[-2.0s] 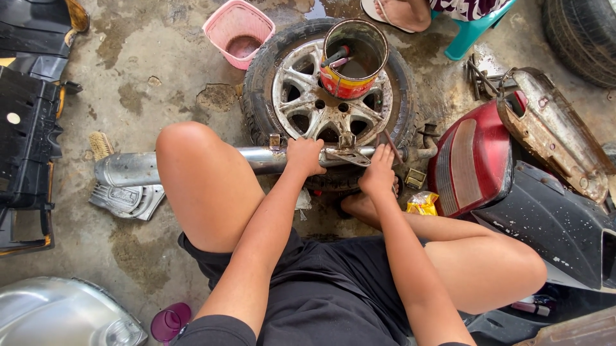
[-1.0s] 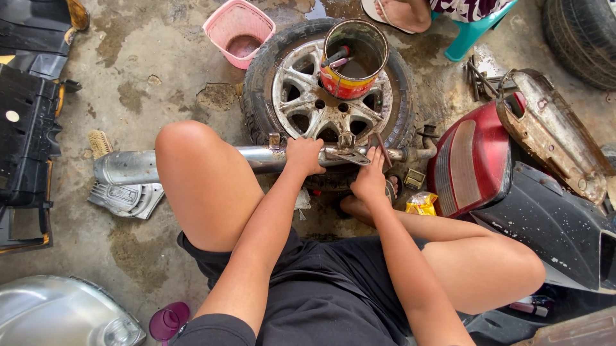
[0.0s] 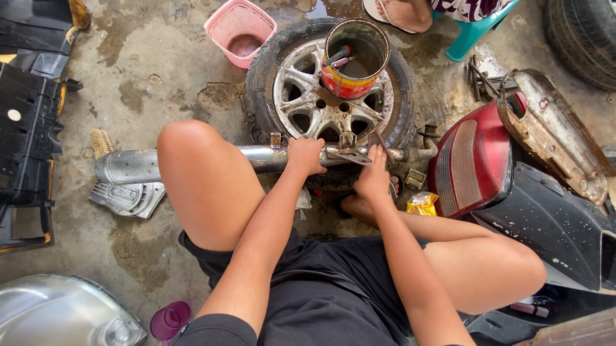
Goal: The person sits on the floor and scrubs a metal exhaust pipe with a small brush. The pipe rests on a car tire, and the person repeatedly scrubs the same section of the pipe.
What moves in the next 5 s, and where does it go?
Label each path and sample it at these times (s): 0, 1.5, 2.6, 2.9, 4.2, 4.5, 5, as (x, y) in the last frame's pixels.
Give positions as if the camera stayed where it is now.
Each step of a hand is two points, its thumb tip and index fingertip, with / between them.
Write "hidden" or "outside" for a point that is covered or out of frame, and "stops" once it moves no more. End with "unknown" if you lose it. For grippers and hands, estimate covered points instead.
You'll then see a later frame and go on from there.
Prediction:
small brown scrubbing brush: (378, 145) (378, 144) (378, 143) (380, 146) (396, 144) (397, 145) (372, 144)
right hand: (360, 184)/(375, 149) (356, 186)/(375, 151) (359, 184)/(375, 148) (359, 184)/(377, 150) (398, 158)/(397, 151) (398, 164)/(394, 148) (382, 182)/(366, 147)

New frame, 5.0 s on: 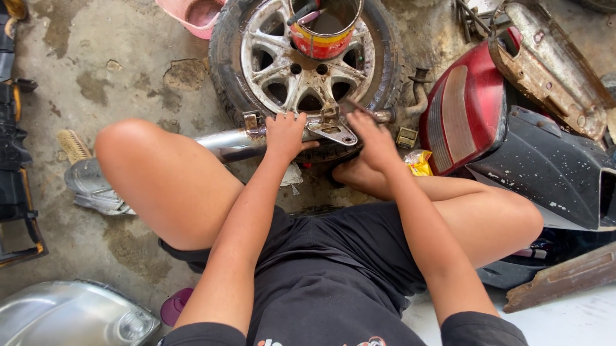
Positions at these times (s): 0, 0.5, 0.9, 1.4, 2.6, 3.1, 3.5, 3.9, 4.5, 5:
right hand: (370, 149)/(348, 113) (359, 151)/(339, 116) (369, 137)/(351, 109) (363, 149)/(341, 116) (355, 149)/(338, 116) (356, 146)/(340, 114) (354, 145)/(339, 113) (354, 144)/(338, 113) (357, 150)/(340, 116) (354, 139)/(349, 120)

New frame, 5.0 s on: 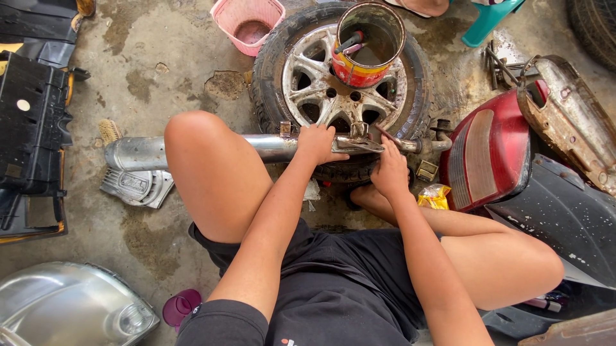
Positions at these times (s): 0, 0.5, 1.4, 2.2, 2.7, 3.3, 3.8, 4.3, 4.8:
right hand: (381, 163)/(379, 144) (372, 170)/(372, 136) (368, 182)/(371, 139) (370, 181)/(372, 139) (370, 181)/(372, 138) (370, 173)/(372, 131) stops

